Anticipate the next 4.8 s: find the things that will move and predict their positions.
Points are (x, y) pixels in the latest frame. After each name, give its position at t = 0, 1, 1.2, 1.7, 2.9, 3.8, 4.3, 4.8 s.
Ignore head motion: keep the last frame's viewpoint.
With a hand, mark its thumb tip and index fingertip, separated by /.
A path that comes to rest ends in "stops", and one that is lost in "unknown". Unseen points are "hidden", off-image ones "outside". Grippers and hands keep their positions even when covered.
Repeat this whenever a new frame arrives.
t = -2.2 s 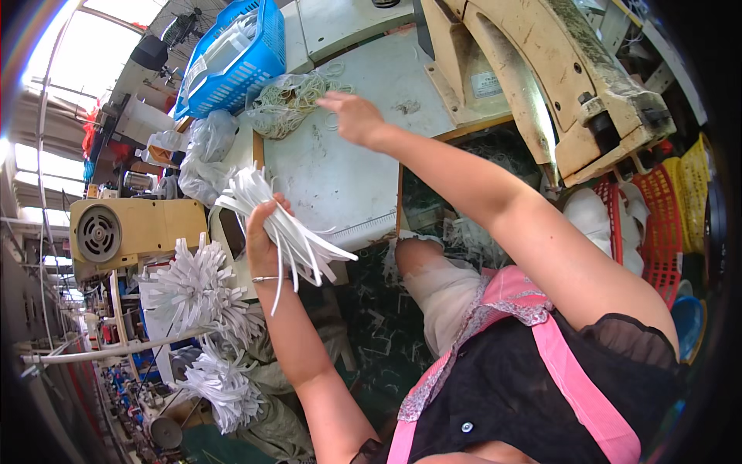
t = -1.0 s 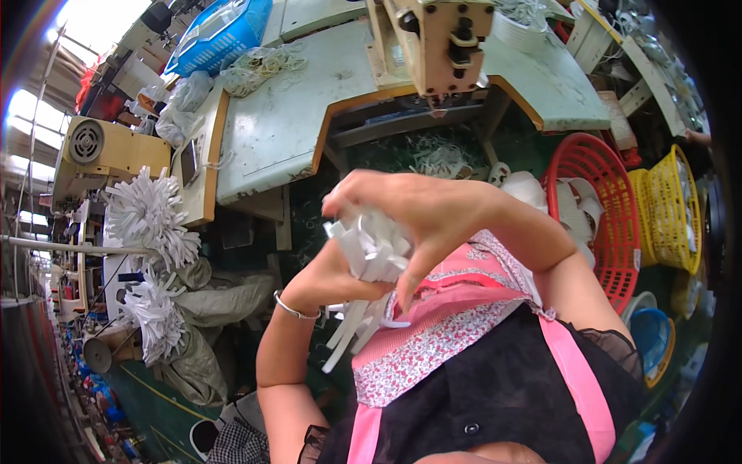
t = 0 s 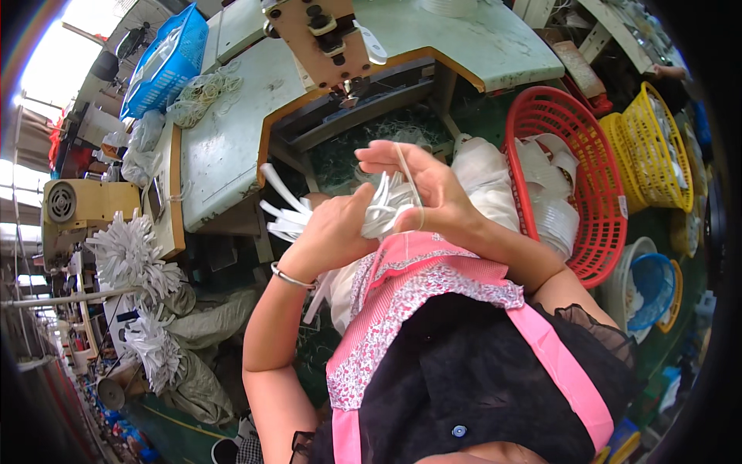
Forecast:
bundle of white strips: (362, 213) (419, 164) (418, 173) (445, 172) outside outside hidden hidden
rubber band: (409, 183) (413, 146) hidden hidden hidden hidden hidden hidden
white ribbed sheet of joined strips: (449, 7) (449, 7) (449, 7) (449, 7) (449, 7) outside (433, 131) (386, 126)
left hand: (377, 232)/(365, 202) (391, 164)/(403, 169) (421, 147)/(437, 160) (461, 173)/(463, 166) (343, 218)/(342, 219) (357, 218)/(354, 219) (416, 125)/(420, 124) (357, 121)/(363, 122)
right hand: (378, 233)/(368, 161) (419, 201)/(410, 176) (419, 217)/(408, 186) (460, 143)/(460, 144) outside outside (445, 128)/(436, 120) (391, 117)/(387, 111)

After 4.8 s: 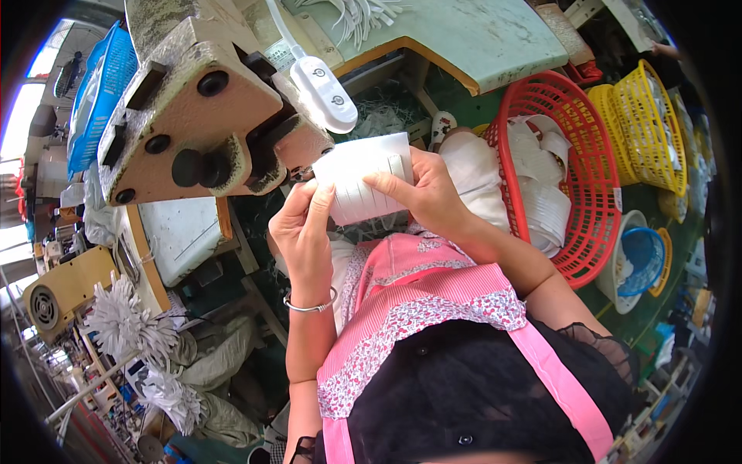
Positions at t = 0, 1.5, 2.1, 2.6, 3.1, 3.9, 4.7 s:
white ribbed sheet of joined strips: (364, 179) (338, 180) (336, 185) (327, 192) (323, 199) (317, 206) (326, 213)
left hand: (327, 187)/(334, 184) (302, 189)/(305, 189) (305, 186)/(306, 189) (292, 186)/(294, 182) (297, 186)/(299, 183) (295, 197)/(280, 176) (304, 187)/(304, 187)
right hand: (372, 181)/(364, 165) (338, 179)/(335, 163) (330, 180)/(326, 161) (326, 184)/(322, 174) (326, 182)/(332, 180) (324, 183)/(322, 178) (345, 198)/(347, 173)

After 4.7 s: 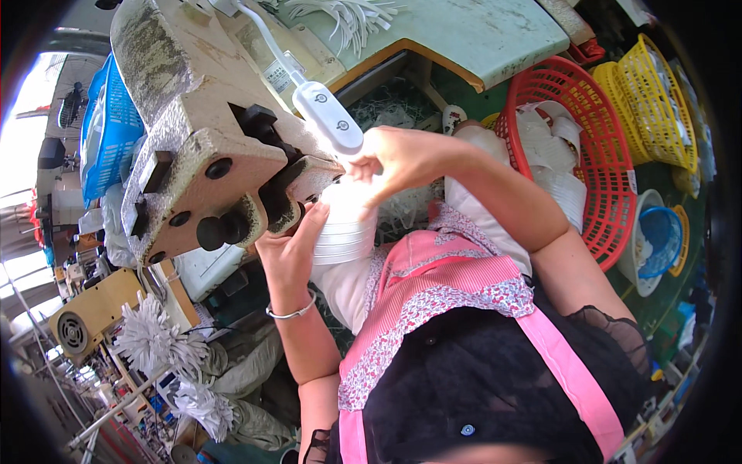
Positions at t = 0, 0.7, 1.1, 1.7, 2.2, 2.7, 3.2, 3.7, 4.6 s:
white ribbed sheet of joined strips: (344, 226) (393, 176) (379, 179) (370, 185) (358, 197) (342, 211) (323, 233) (351, 226) (361, 193)
left hand: (320, 204)/(320, 204) (320, 205)/(323, 197) (297, 222)/(302, 216) (298, 212)/(297, 206) (294, 223)/(295, 231) (277, 235)/(281, 246) (267, 253)/(269, 258) (321, 206)/(320, 204) (329, 204)/(332, 202)
right hand: (361, 214)/(361, 188) (445, 138)/(439, 127) (424, 120)/(419, 111) (401, 137)/(401, 126) (383, 159)/(386, 145) (366, 174)/(367, 162) (331, 202)/(347, 194) (337, 195)/(349, 189) (365, 194)/(362, 185)

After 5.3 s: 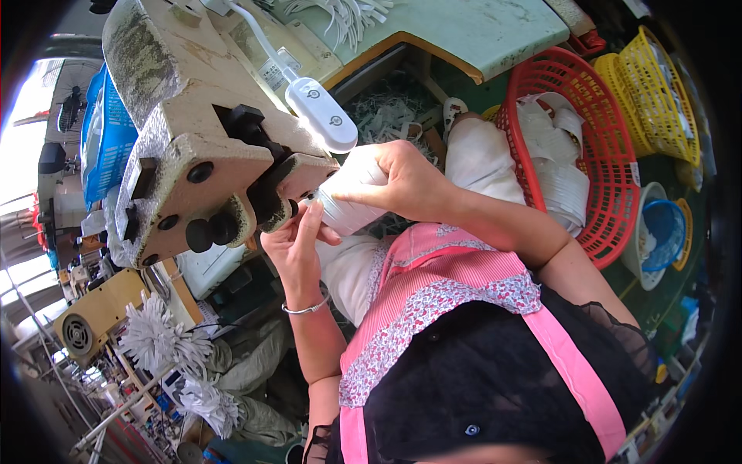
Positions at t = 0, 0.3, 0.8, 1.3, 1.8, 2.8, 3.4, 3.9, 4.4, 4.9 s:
white ribbed sheet of joined strips: (351, 193) (349, 199) (343, 210) (337, 217) (330, 224) (355, 221) (383, 182) (375, 169) (354, 187) (338, 203)
left hand: (315, 204)/(317, 203) (313, 203)/(319, 208) (307, 200)/(311, 204) (307, 202)/(309, 200) (301, 203)/(302, 200) (316, 198)/(319, 204) (316, 199)/(322, 195) (293, 223)/(300, 218) (272, 240)/(281, 235) (258, 250)/(265, 244)
right hand: (342, 196)/(349, 183) (349, 192)/(348, 179) (337, 197)/(361, 192) (338, 191)/(348, 191) (331, 202)/(338, 197) (334, 200)/(356, 181) (442, 158)/(429, 140) (415, 120)/(408, 103) (385, 145)/(382, 126) (366, 161)/(365, 160)

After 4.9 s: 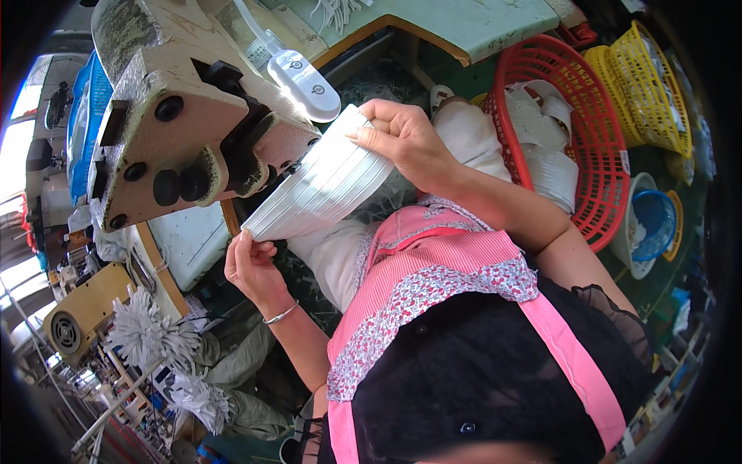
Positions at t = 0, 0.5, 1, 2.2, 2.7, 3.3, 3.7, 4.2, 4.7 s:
white ribbed sheet of joined strips: (322, 182) (297, 217) (324, 212) (345, 170) (330, 186) (402, 153) (393, 147) (386, 147) (366, 158)
left hand: (241, 234)/(248, 228) (230, 256)/(238, 252) (255, 256)/(256, 256) (289, 186)/(283, 194) (258, 221)/(252, 206) (335, 176)/(338, 178) (320, 171)/(323, 173) (301, 176)/(306, 177) (269, 178)/(280, 171)
right hand: (350, 136)/(349, 137) (309, 178)/(325, 182) (352, 166)/(351, 164) (375, 137)/(408, 131) (365, 146)/(389, 139) (462, 103)/(472, 97) (451, 100)/(461, 94) (440, 104)/(449, 95) (414, 114)/(426, 108)

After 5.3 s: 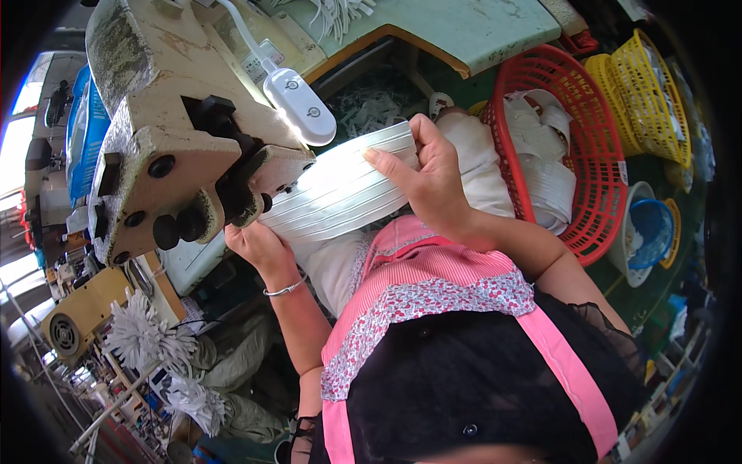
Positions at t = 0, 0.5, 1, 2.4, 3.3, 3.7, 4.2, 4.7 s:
white ribbed sheet of joined strips: (340, 188) (304, 208) (265, 242) (328, 219) (343, 189) (340, 188) (332, 194) (341, 213)
single white strip: hidden hidden hidden (261, 228) (238, 270) (234, 269) (228, 270) (223, 271)
left hand: (244, 203)/(250, 195) (220, 213)/(230, 211) (202, 245)/(211, 239) (293, 198)/(294, 203) (310, 193)/(296, 195) (307, 188)/(283, 176) (295, 194)/(276, 192) (303, 234)/(289, 236)
right hand: (371, 155)/(390, 149) (332, 180)/(347, 172) (291, 223)/(290, 228) (309, 201)/(315, 192) (361, 175)/(367, 162) (357, 173)/(362, 158) (341, 181)/(345, 166) (356, 195)/(357, 181)

